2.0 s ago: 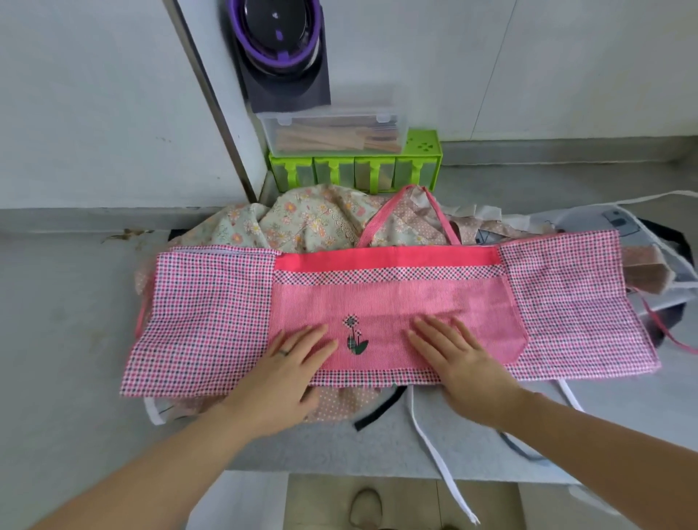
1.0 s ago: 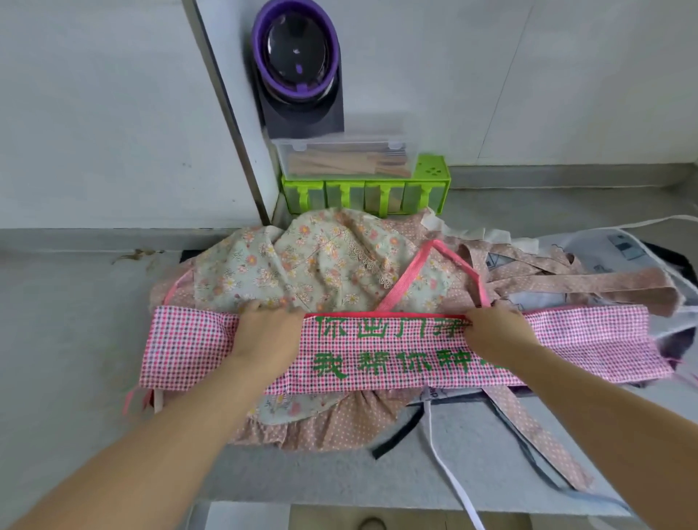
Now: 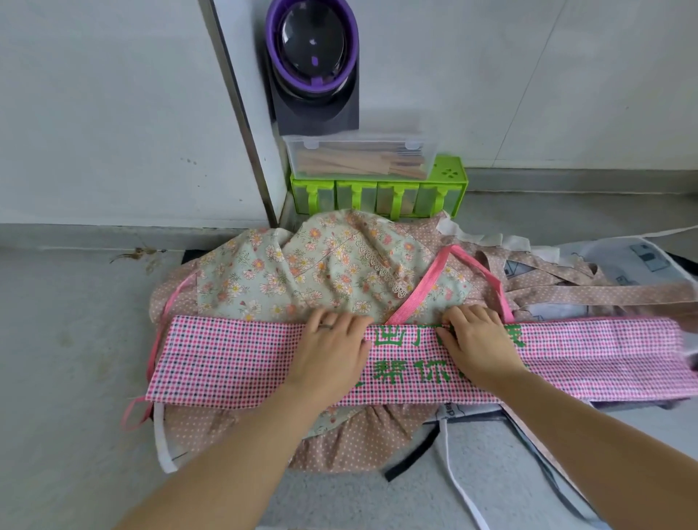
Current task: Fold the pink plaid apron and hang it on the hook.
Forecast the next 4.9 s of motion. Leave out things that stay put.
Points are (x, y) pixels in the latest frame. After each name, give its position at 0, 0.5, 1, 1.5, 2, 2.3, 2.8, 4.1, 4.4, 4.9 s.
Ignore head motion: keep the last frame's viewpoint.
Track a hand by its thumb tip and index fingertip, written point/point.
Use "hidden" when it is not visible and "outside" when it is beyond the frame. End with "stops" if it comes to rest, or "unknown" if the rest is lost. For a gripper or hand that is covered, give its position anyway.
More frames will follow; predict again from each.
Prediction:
pink plaid apron: (406, 364) (395, 387) (400, 389) (400, 386) (384, 373) (386, 371) (390, 372) (426, 376) (430, 376) (424, 376)
left hand: (369, 337)/(364, 318) (343, 338)/(333, 341) (359, 431)/(363, 388) (364, 419)/(382, 383) (238, 376)/(251, 370) (189, 346)/(194, 345) (170, 336)/(165, 336) (417, 353)/(398, 345) (418, 355)/(406, 349) (425, 349)/(419, 367)
right hand: (440, 326)/(449, 333) (425, 346)/(449, 363) (420, 365)/(438, 346) (443, 428)/(411, 402) (427, 376)/(421, 375) (410, 358)/(419, 373) (407, 355)/(410, 344) (457, 354)/(463, 356) (455, 351)/(464, 356) (425, 357)/(425, 363)

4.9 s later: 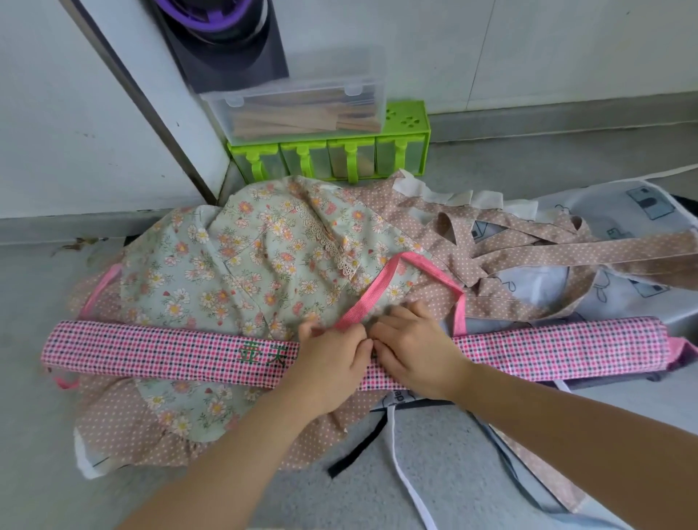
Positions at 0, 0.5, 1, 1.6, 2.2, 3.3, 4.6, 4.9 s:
pink plaid apron: (371, 361) (361, 185) hidden hidden hidden hidden hidden hidden
left hand: (370, 330)/(366, 351) outside unknown
right hand: (372, 339)/(375, 345) (386, 69)/(396, 136) unknown

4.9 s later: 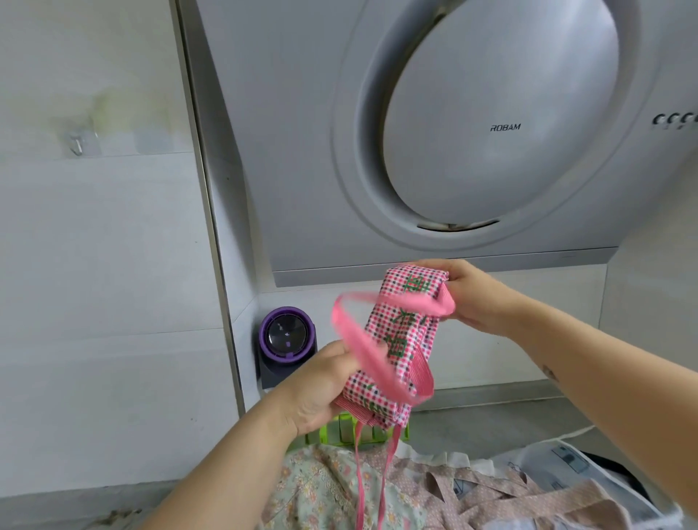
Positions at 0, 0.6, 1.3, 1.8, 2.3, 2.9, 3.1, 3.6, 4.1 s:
pink plaid apron: (396, 344) (396, 311) (391, 319) (387, 310) (389, 322) (328, 306) (319, 305) (310, 293) (307, 302)
left hand: (400, 352)/(410, 359) (383, 316)/(404, 306) (387, 316)/(392, 315) (387, 325)/(398, 330) (402, 344)/(414, 332) (344, 302)/(353, 295) (333, 300)/(341, 293) (323, 293)/(331, 286) (319, 295)/(328, 290)
right hand: (409, 295)/(390, 279) (383, 243)/(370, 212) (377, 276)/(379, 278) (377, 247)/(374, 260) (369, 253)/(368, 281) (359, 330)/(357, 347) (359, 330)/(364, 364) (361, 341)/(344, 342) (346, 366)/(330, 366)

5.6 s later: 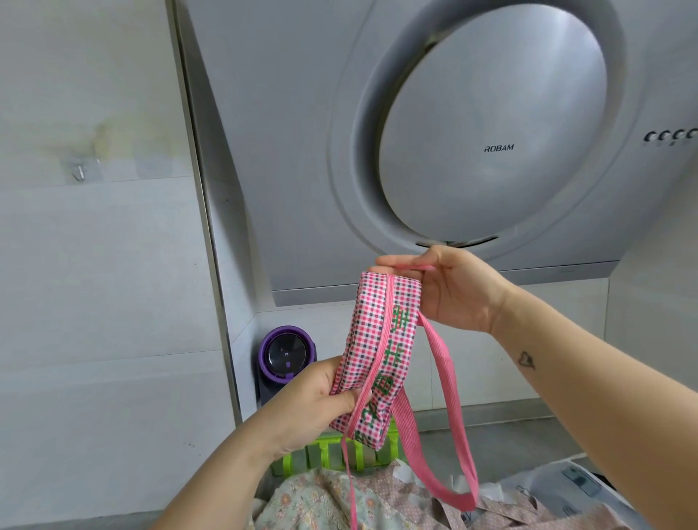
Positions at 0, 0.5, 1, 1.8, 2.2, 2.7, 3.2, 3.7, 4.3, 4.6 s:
pink plaid apron: (378, 358) (373, 351) (369, 338) (359, 367) (359, 367) (312, 370) (320, 402) (322, 393) (304, 385) (306, 386)
left hand: (368, 388)/(385, 384) (366, 379)/(384, 371) (361, 366)/(381, 354) (373, 336)/(371, 327) (365, 339)/(373, 334) (308, 366)/(325, 348) (340, 375)/(344, 378) (339, 360)/(343, 367) (308, 352)/(317, 361) (310, 351)/(320, 359)
right hand: (405, 264)/(375, 268) (385, 294)/(367, 270) (370, 293)/(363, 273) (356, 311)/(351, 316) (364, 307)/(346, 318) (332, 498)/outside (366, 361)/(382, 381) (397, 337)/(399, 351) (353, 368)/(355, 396) (347, 416)/(378, 427)

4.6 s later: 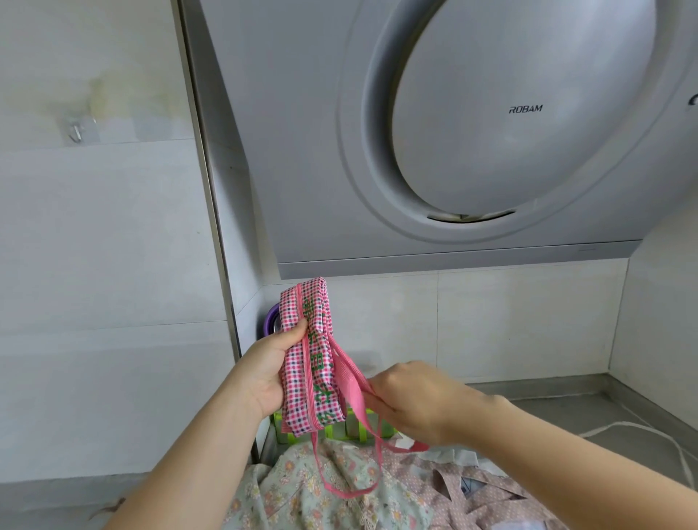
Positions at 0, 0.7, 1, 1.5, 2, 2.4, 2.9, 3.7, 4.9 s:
pink plaid apron: (310, 357) (323, 399) (315, 392) (325, 389) (356, 410) (349, 390) (340, 368) (331, 351) (345, 361)
left hand: (315, 322)/(325, 331) (345, 366)/(352, 372) (338, 358)/(342, 365) (354, 354)/(339, 371) (381, 394)/(379, 393) (369, 377)/(370, 374) (361, 347)/(362, 320) (336, 317)/(340, 308) (374, 350)/(365, 341)
right hand: (351, 388)/(384, 400) (383, 311)/(384, 328) (367, 310)/(365, 338) (358, 322)/(350, 345) (352, 327)/(348, 346) (383, 321)/(379, 351) (368, 350)/(358, 346) (367, 337)/(380, 347) (368, 333)/(365, 346)

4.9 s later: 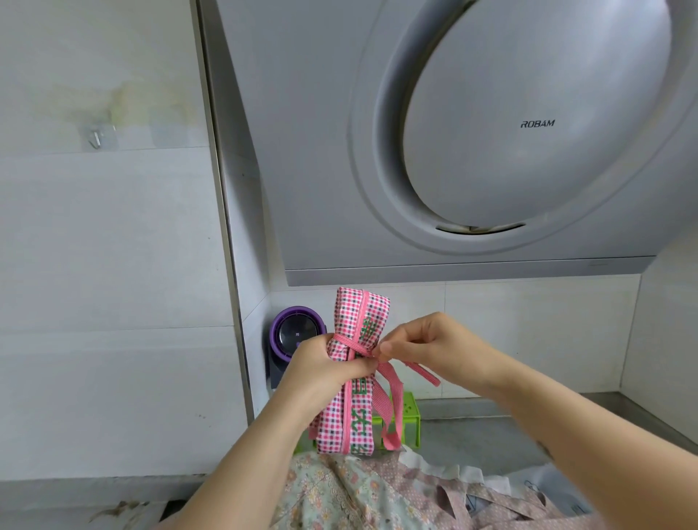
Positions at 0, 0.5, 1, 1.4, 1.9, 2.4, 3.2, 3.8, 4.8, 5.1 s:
pink plaid apron: (351, 372) (366, 373) (365, 375) (379, 362) (368, 361) (369, 353) (352, 356) (346, 348) (353, 328) (360, 327)
left hand: (380, 361)/(371, 352) (392, 356)/(392, 339) (376, 353)/(375, 355) (363, 327)/(407, 327) (381, 340)/(397, 346) (378, 331)/(381, 324) (367, 328)/(366, 318) (361, 324)/(360, 307) (360, 317)/(363, 289) (366, 316)/(368, 286)
right hand: (375, 344)/(372, 357) (369, 342)/(357, 342) (355, 335)/(354, 335) (364, 322)/(368, 328) (386, 314)/(386, 324) (379, 310)/(381, 317) (377, 311)/(368, 317) (368, 307)/(366, 313) (382, 318)/(388, 306) (392, 275)/(390, 282)

